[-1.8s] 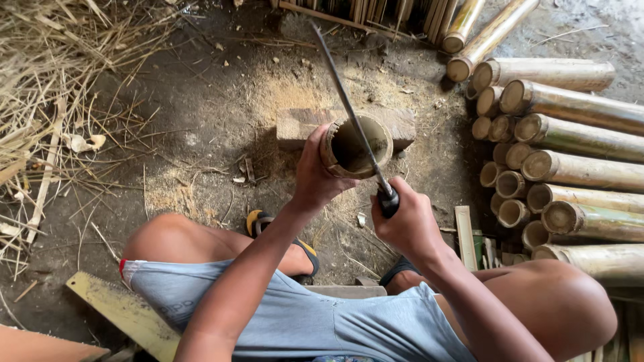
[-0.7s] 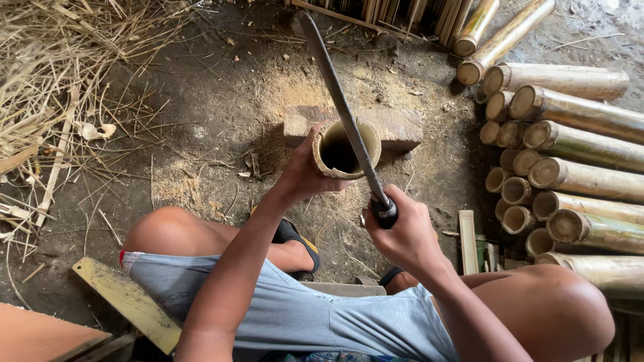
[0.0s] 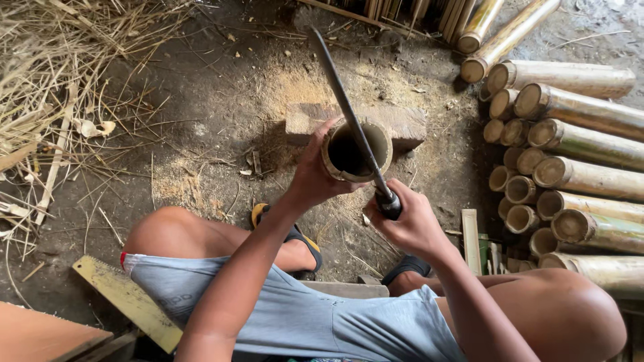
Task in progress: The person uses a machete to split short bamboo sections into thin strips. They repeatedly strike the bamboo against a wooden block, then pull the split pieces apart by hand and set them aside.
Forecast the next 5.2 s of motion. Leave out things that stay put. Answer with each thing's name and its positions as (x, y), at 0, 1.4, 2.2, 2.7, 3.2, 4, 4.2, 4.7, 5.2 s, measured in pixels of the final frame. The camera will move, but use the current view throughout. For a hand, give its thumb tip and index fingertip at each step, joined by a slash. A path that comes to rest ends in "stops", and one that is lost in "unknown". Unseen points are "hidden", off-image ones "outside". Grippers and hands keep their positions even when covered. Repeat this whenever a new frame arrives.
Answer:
black-handled machete: (357, 129) (401, 107) (367, 111) (363, 108) (340, 116) (370, 105) (353, 104) (368, 126) (385, 101)
tan bamboo section: (356, 153) (399, 129) (361, 112) (333, 143) (338, 146) (352, 131) (343, 123) (385, 135) (374, 124)
left hand: (365, 186)/(337, 121) (395, 165)/(382, 103) (383, 135)/(346, 108) (351, 173)/(323, 123) (356, 178)/(316, 121) (362, 175)/(314, 114) (363, 152)/(327, 108) (390, 172)/(351, 116) (389, 159)/(352, 106)
right hand: (371, 211)/(378, 205) (428, 173)/(434, 166) (373, 208)/(387, 200) (377, 200)/(393, 184) (365, 197)/(381, 181) (392, 198)/(405, 187) (370, 170)/(379, 160) (416, 191)/(425, 179) (385, 173)/(386, 161)

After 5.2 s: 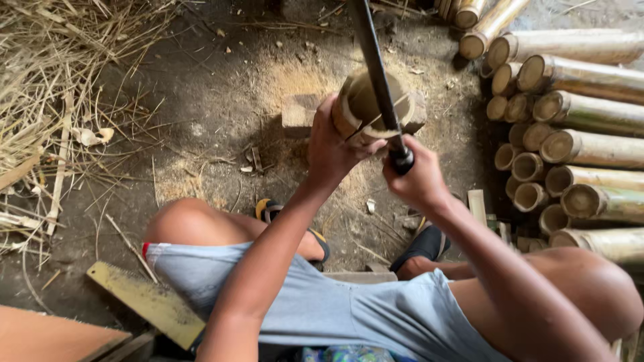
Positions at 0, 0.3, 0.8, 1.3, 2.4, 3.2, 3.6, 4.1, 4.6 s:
black-handled machete: (380, 85) (394, 86) (376, 91) (386, 74) (354, 117) stops
tan bamboo section: (370, 111) (373, 101) (352, 93) (333, 90) (325, 108) (324, 117) (309, 108) (295, 127) (304, 124)
left hand: (389, 145)/(347, 93) (387, 130)/(340, 92) (366, 116)/(316, 81) (357, 117)/(308, 76) (342, 116)/(346, 70) (337, 49)/(326, 31) (322, 41)/(325, 56) (293, 4)/(290, 35) (310, 7)/(312, 43)
right hand: (385, 160)/(385, 147) (401, 144)/(408, 130) (395, 129)/(402, 113) (385, 144)/(391, 137) (348, 96)/(336, 87) (388, 118)/(380, 101) (366, 92)/(355, 102) (409, 138)/(401, 155) (442, 108)/(425, 121)

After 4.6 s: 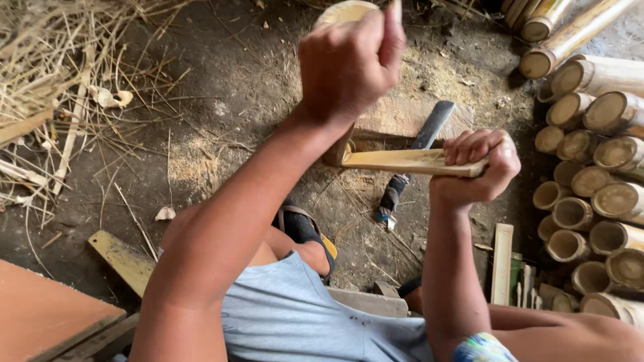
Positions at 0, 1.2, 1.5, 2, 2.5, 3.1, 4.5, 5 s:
tan bamboo section: (347, 141) (284, 111) (366, 144) (383, 139) (390, 145) (355, 194) (370, 157) (413, 162)
right hand: (511, 151)/(485, 160) (531, 175)/(505, 178) (424, 129)/(421, 97) (418, 88)/(420, 101) (432, 120)/(434, 132) (415, 207)/(414, 215) (448, 154)/(433, 155) (558, 157)/(545, 161)

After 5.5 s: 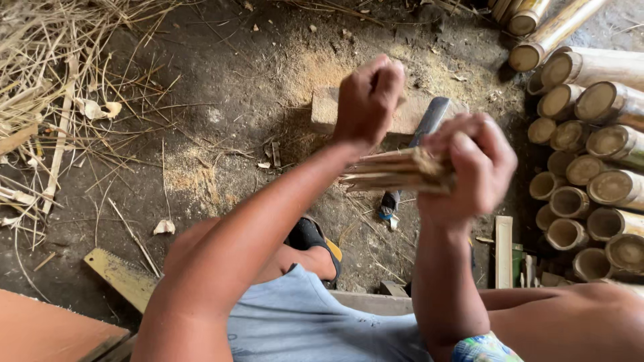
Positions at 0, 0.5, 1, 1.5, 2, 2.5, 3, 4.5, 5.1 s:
tan bamboo section: (397, 169) (391, 143) (348, 132) (157, 212) (150, 281) (94, 246) stops
pale bamboo section: (626, 289) (626, 289) (626, 289) (626, 289) (626, 289) (626, 289) (626, 289) outside (412, 106)
left hand: (398, 67)/(399, 96) (399, 51)/(400, 74) (291, 91)/(308, 128) (182, 199)/(194, 187) (203, 286)/(169, 292) (245, 203)/(240, 190) (397, 229)/(395, 219) (578, 159)/(566, 93) (403, 134)/(364, 65)
right hand: (463, 139)/(448, 143) (441, 117)/(432, 120) (401, 94)/(384, 104) (202, 246)/(197, 241) (245, 273)/(228, 262) (275, 204)/(272, 198) (416, 244)/(407, 235) (482, 214)/(501, 164) (368, 148)/(368, 134)

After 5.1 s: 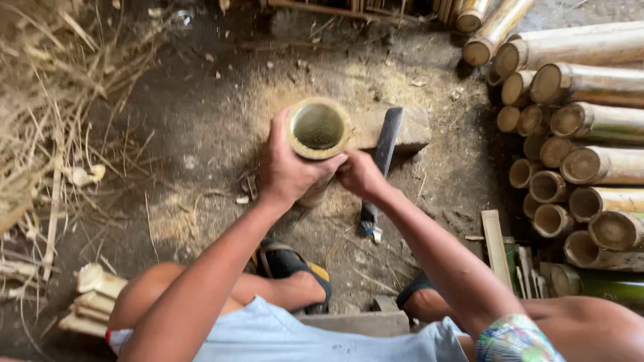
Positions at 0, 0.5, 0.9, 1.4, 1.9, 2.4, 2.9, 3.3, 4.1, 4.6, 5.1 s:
black-handled machete: (382, 166) (382, 166) (382, 153) (327, 121) (387, 148) (337, 143) (387, 137) (349, 162) (361, 141) (339, 145) (367, 139)
pale bamboo section: (317, 143) (325, 151) (326, 147) (318, 148) (327, 159) (338, 158) (381, 155) (348, 154) (337, 170) (347, 170) (366, 171)
left hand: (346, 157)/(297, 104) (353, 183)/(307, 118) (350, 184)/(308, 121) (343, 176)/(314, 122) (351, 186)/(315, 129) (358, 189)/(326, 127) (390, 187)/(350, 128) (367, 188)/(334, 127) (357, 200)/(321, 136) (356, 203)/(324, 138) (381, 199)/(335, 147)
right hand: (335, 170)/(333, 156) (361, 202)/(381, 197) (369, 183)/(386, 176) (348, 198)/(362, 176) (371, 230)/(392, 217) (348, 218)/(356, 204) (386, 208)/(394, 200) (361, 250)/(371, 242) (371, 240)/(382, 232) (358, 228)/(371, 222) (385, 212)/(401, 206)

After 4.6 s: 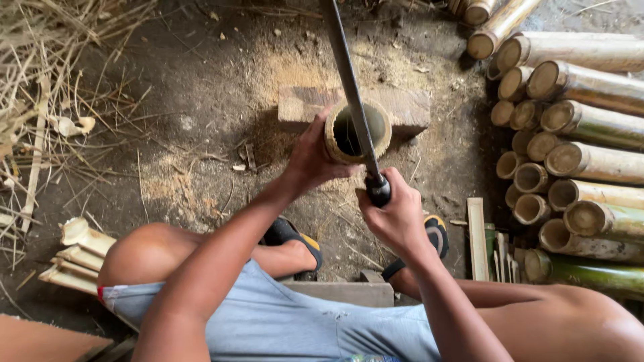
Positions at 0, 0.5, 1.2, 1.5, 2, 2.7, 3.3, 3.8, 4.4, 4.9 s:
black-handled machete: (355, 106) (380, 105) (370, 100) (347, 96) (374, 99) (370, 96) (378, 80) (364, 85) (352, 102) (363, 116)
pale bamboo section: (356, 135) (377, 134) (339, 126) (344, 128) (344, 129) (364, 122) (337, 117) (330, 123) (344, 128) (352, 136)
left hand: (357, 172)/(334, 104) (383, 168)/(347, 111) (344, 165)/(328, 98) (349, 170)/(330, 97) (355, 166)/(338, 103) (370, 156)/(337, 104) (346, 150)/(327, 94) (331, 157)/(321, 92) (335, 162)/(326, 91) (357, 170)/(331, 108)
right hand: (361, 192)/(374, 188) (388, 180)/(404, 175) (370, 191)/(389, 184) (361, 185)/(376, 182) (373, 187)/(383, 183) (371, 168)/(383, 162) (375, 177)/(389, 169) (365, 186)/(377, 180) (364, 186)/(378, 183) (369, 203)/(382, 197)

